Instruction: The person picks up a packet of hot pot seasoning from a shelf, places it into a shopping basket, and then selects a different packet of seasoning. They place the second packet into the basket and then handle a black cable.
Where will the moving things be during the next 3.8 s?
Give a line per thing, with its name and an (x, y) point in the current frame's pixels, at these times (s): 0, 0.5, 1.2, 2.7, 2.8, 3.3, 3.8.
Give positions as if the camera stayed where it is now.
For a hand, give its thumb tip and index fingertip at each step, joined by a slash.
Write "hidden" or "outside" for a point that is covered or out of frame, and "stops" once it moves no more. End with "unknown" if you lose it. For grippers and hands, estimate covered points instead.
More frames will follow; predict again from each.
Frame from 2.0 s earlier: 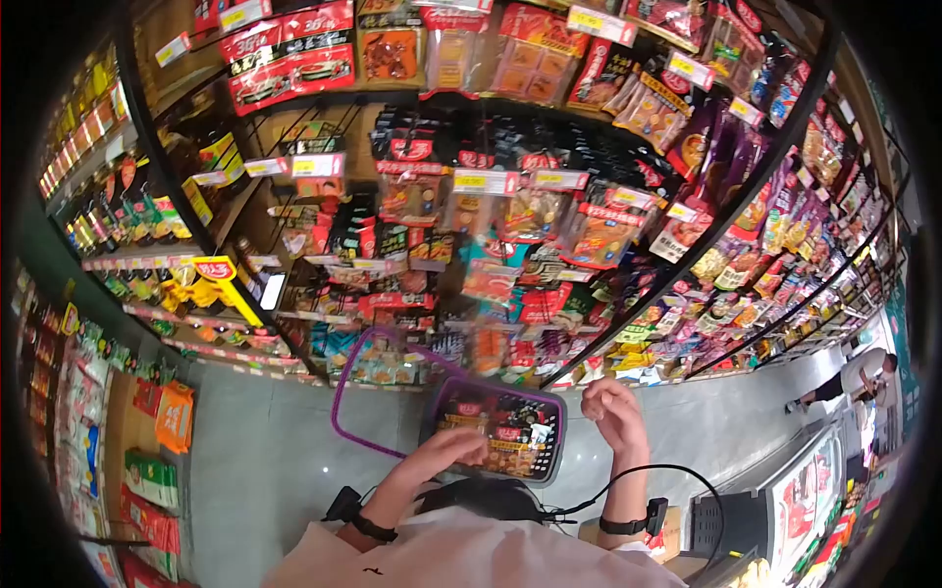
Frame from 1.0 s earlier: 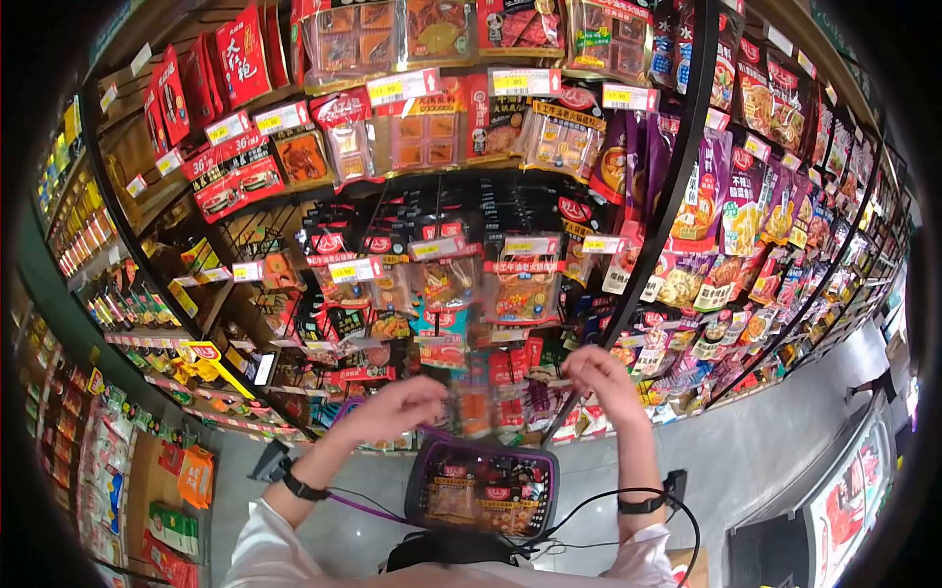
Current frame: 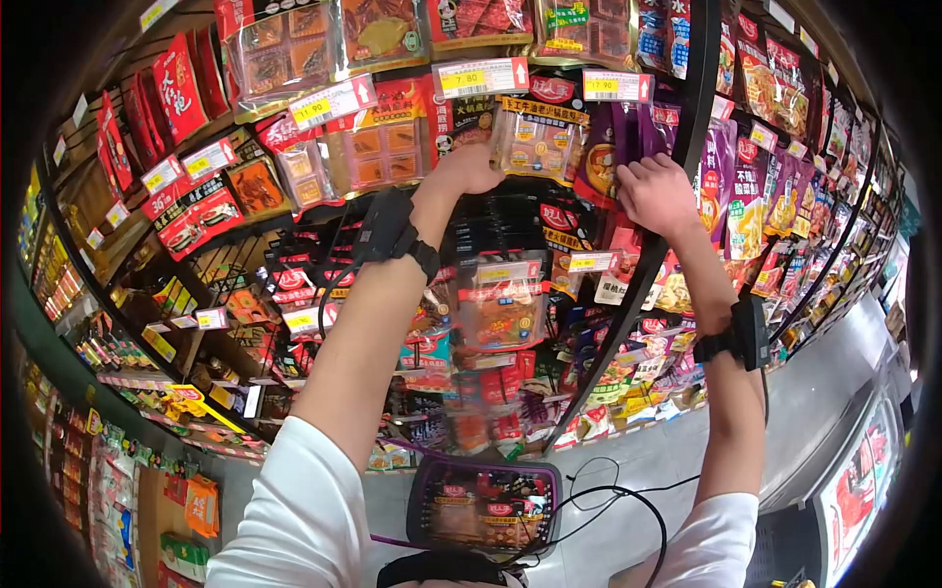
black and yellow hot pot seasoning packet: (539, 134) (540, 137) (541, 133) (550, 133) (548, 132) (571, 149) (591, 169)
left hand: (498, 177)/(486, 157) (522, 156)/(500, 133) (540, 147)/(499, 130) (540, 134)/(519, 122) (536, 130)/(519, 119) (546, 124)/(547, 122) (566, 144)/(568, 134)

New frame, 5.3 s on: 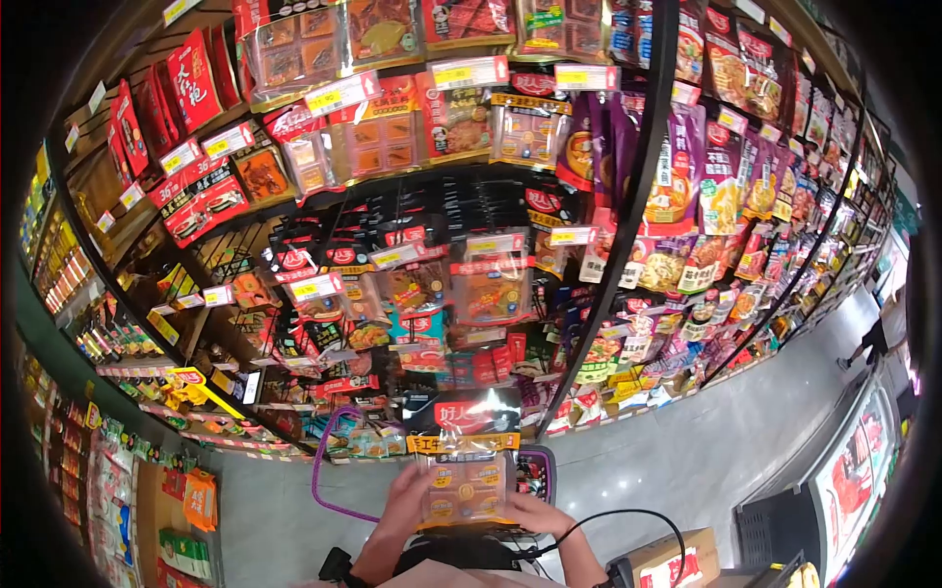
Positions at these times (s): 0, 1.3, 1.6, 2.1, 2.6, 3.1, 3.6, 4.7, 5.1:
black and yellow hot pot seasoning packet: (465, 460) (478, 469) (481, 490) (482, 485) (469, 480) (487, 477) (503, 482) (480, 492) (483, 490)
left hand: (430, 472)/(437, 462) (430, 479)/(455, 469) (436, 491)/(458, 484) (439, 486)/(457, 486) (426, 484)/(448, 485) (462, 501)/(471, 488) (482, 514)/(491, 499) (453, 522)/(464, 505) (449, 501)/(468, 503)
right hand: (497, 511)/(486, 497) (515, 505)/(510, 510) (515, 506)/(509, 514) (515, 506)/(504, 509) (508, 496)/(497, 499) (506, 508)/(503, 488) (523, 514)/(522, 495) (497, 538)/(495, 505) (498, 551)/(496, 506)

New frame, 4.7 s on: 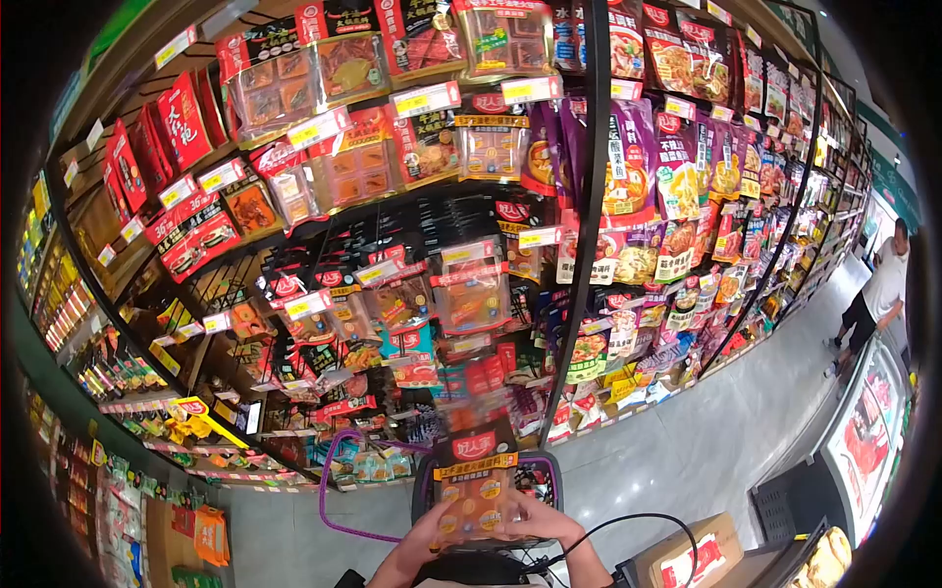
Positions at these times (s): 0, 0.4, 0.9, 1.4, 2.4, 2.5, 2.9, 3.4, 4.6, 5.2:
black and yellow hot pot seasoning packet: (477, 487) (477, 484) (476, 478) (474, 483) (469, 478) (466, 472) (467, 447) (468, 444) (448, 471) (451, 482)
left hand: (453, 519)/(464, 502) (447, 497)/(467, 500) (443, 497)/(463, 498) (444, 499)/(464, 500) (444, 502)/(459, 498) (451, 505)/(460, 495) (449, 497)/(457, 479) (430, 492)/(437, 471) (417, 497)/(439, 488) (423, 502)/(441, 500)
right hand: (497, 528)/(492, 498) (499, 541)/(494, 499) (495, 534)/(493, 492) (500, 541)/(496, 496) (500, 530)/(496, 496) (504, 522)/(503, 492) (514, 504)/(515, 483) (512, 515)/(509, 495) (503, 523)/(493, 510) (502, 512)/(502, 520)

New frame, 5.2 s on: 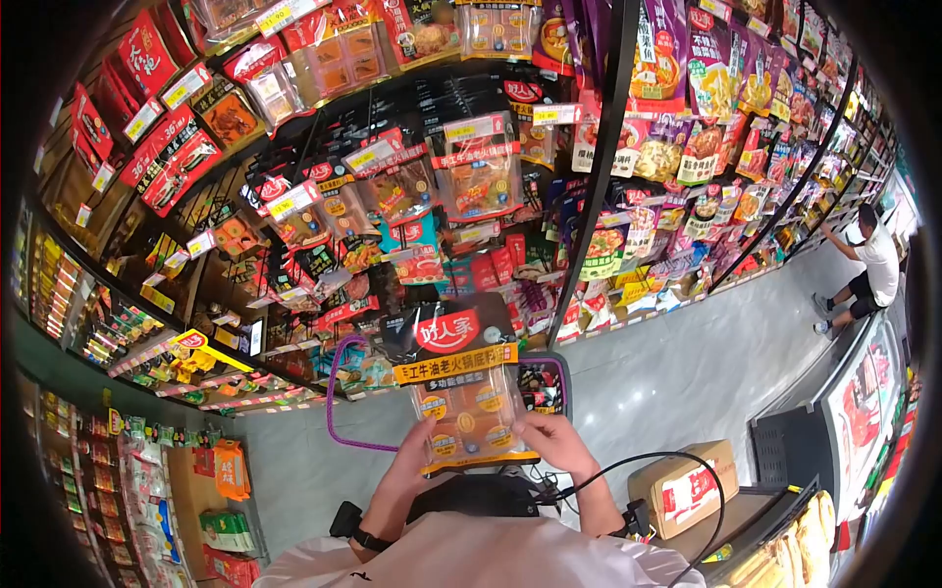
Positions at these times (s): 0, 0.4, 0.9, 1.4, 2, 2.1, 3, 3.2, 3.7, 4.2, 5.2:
black and yellow hot pot seasoning packet: (459, 387) (463, 382) (498, 393) (535, 409) (478, 414) (482, 407) stops
black and yellow hot pot seasoning packet: (533, 128) (533, 128) (533, 128) (533, 128) (533, 128) (533, 128) (533, 128) (533, 128) (533, 128) (539, 129) (596, 181)
left hand: (430, 416)/(449, 411) (420, 400)/(449, 395) (472, 412)/(483, 407) (460, 459)/(452, 438) (452, 466)/(445, 455) (443, 464)/(437, 453) (434, 444)/(438, 437) (433, 438)/(435, 433) (487, 423)/(486, 416) (525, 412)/(517, 410) (565, 404)/(557, 402)
right hand: (517, 427)/(517, 435) (518, 425)/(508, 425) (543, 396)/(534, 401) (535, 405)/(541, 406) (488, 418)/(494, 416) (500, 404)/(510, 404) (556, 259)/(561, 249) (543, 208)/(552, 187) (542, 140)/(554, 130) (538, 143)/(539, 135) (616, 204)/(611, 189)

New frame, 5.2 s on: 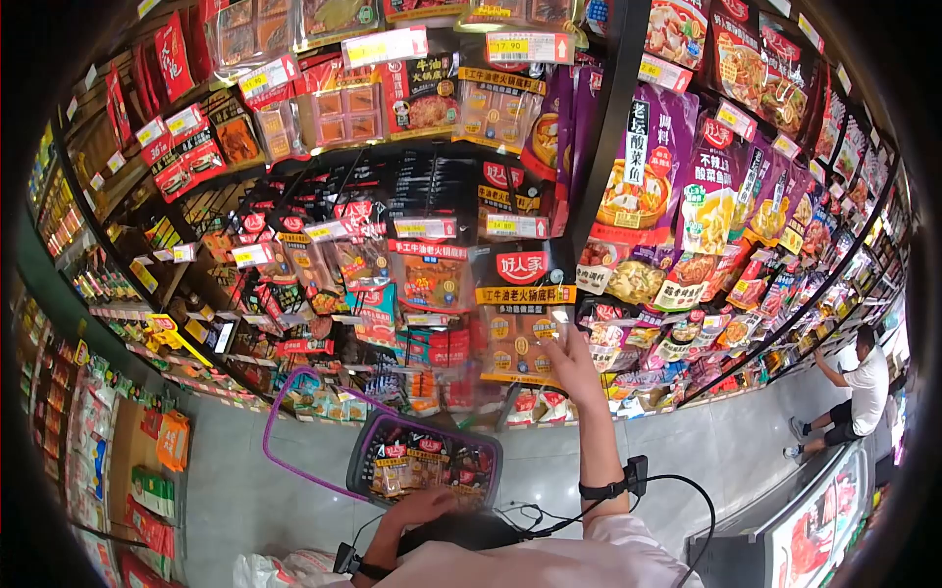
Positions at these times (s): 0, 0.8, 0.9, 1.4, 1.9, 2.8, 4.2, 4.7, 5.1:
black and yellow hot pot seasoning packet: (524, 315) (460, 447) (450, 449) (412, 441) (417, 445) (380, 466) (397, 467) stops
left hand: (455, 503)/(453, 497) (432, 467)/(438, 456) (421, 470)/(427, 461) (374, 458)/(382, 452) (361, 448)/(374, 449) (369, 474)/(369, 466) (347, 447)/(354, 451) (316, 342)/(323, 344) (214, 236)/(218, 225)
right hand: (545, 340)/(549, 320) (490, 471)/(483, 457) (478, 480)/(473, 460) (431, 486)/(432, 459) (421, 491)/(422, 474) (384, 510)/(384, 506) (375, 510)/(373, 502) (401, 492)/(399, 490) (368, 387)/(366, 381)

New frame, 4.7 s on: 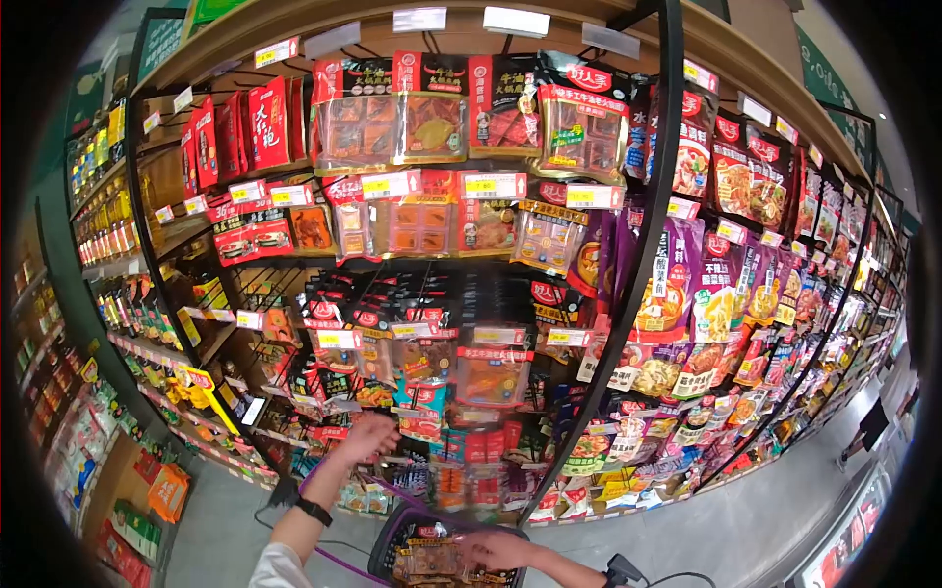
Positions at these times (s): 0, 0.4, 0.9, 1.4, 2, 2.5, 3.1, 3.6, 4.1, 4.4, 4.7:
red Dahongpao seasoning pouch: (190, 159) (190, 159) (190, 159) (186, 160) (193, 155) (194, 154) (178, 162) (153, 163) (154, 166) stops
left hand: (390, 425)/(394, 428) (322, 313)/(324, 304) (183, 190)/(183, 183) (187, 183)/(174, 172) (205, 161)/(183, 148) (203, 160)/(182, 148) (175, 156)/(177, 159) (146, 159)/(149, 162) (161, 154)/(161, 161) (161, 160)/(162, 167) (157, 182)/(158, 184)
right hand: (469, 557)/(465, 557) (465, 457)/(461, 453) (263, 239)/(264, 232) (189, 164)/(189, 159) (217, 156)/(218, 150) (201, 161)/(207, 155) (188, 172)/(197, 163) (146, 211)/(158, 187) (150, 199)/(164, 181) (158, 191)/(172, 180) (170, 186)/(178, 181)

